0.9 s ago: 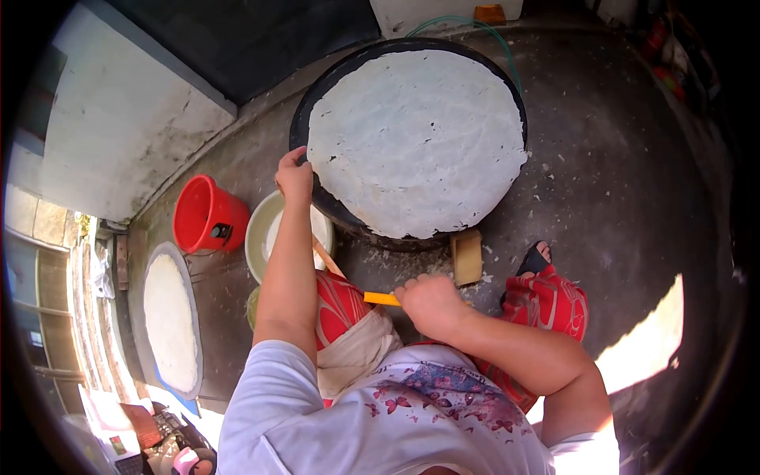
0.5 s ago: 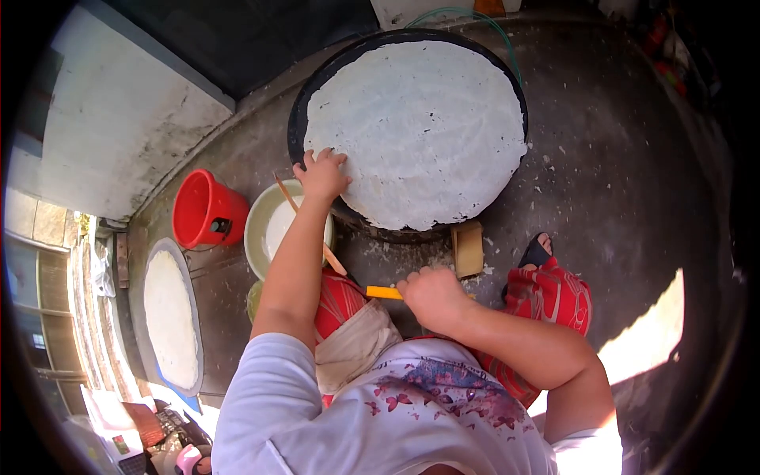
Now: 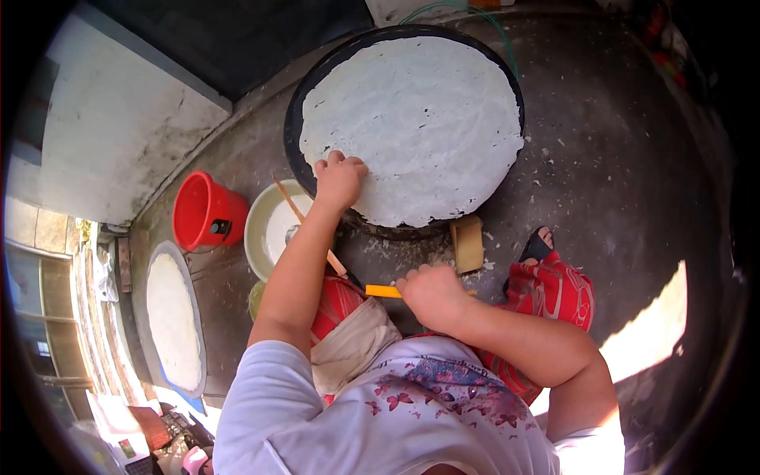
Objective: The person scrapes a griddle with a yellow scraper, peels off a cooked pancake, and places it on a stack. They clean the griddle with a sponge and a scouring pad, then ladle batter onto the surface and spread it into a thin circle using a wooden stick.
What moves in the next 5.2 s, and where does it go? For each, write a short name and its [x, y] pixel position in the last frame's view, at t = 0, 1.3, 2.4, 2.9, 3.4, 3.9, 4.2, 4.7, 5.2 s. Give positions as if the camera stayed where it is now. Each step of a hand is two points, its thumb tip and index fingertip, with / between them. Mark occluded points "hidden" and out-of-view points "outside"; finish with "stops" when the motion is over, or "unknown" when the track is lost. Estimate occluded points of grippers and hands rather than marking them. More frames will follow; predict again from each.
large thin pancake: [411, 128] [412, 119] [167, 165] [173, 316] [176, 324] stops
yellow scraper: [392, 292] [471, 287] [158, 215] [209, 315] [293, 229] [326, 215] [330, 217] [304, 201] [173, 294]
left hand: [355, 178]/[363, 172] [366, 197]/[373, 189] [80, 258]/[81, 251] [183, 383]/[175, 374] [170, 382]/[168, 375] [158, 382]/[155, 375] [188, 386]/[186, 381] [187, 386]/[183, 382] [180, 319]/[184, 315]
right hand: [413, 294]/[412, 291] [474, 249]/[485, 240] [98, 183]/[93, 175] [175, 291]/[162, 286] [256, 187]/[248, 170] [291, 170]/[285, 155] [296, 174]/[292, 160] [280, 178]/[294, 192] [187, 287]/[195, 282]

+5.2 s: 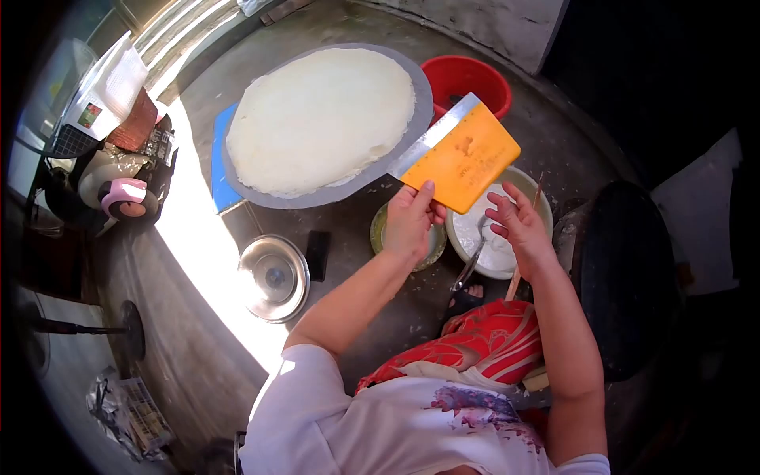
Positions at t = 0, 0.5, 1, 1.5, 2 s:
yellow scraper: [457, 153] [332, 140] stops
long wooden stick: [524, 249] [524, 249] [527, 239] [564, 218] [469, 248]
left hand: [428, 181]/[437, 185] [328, 157]/[333, 154] [369, 180]/[353, 172] [441, 278]/[431, 258] [397, 274]/[392, 272]
right hand: [506, 196]/[497, 192] [532, 279]/[526, 277] [498, 288]/[516, 292] [548, 302]/[548, 295] [497, 264]/[495, 258]

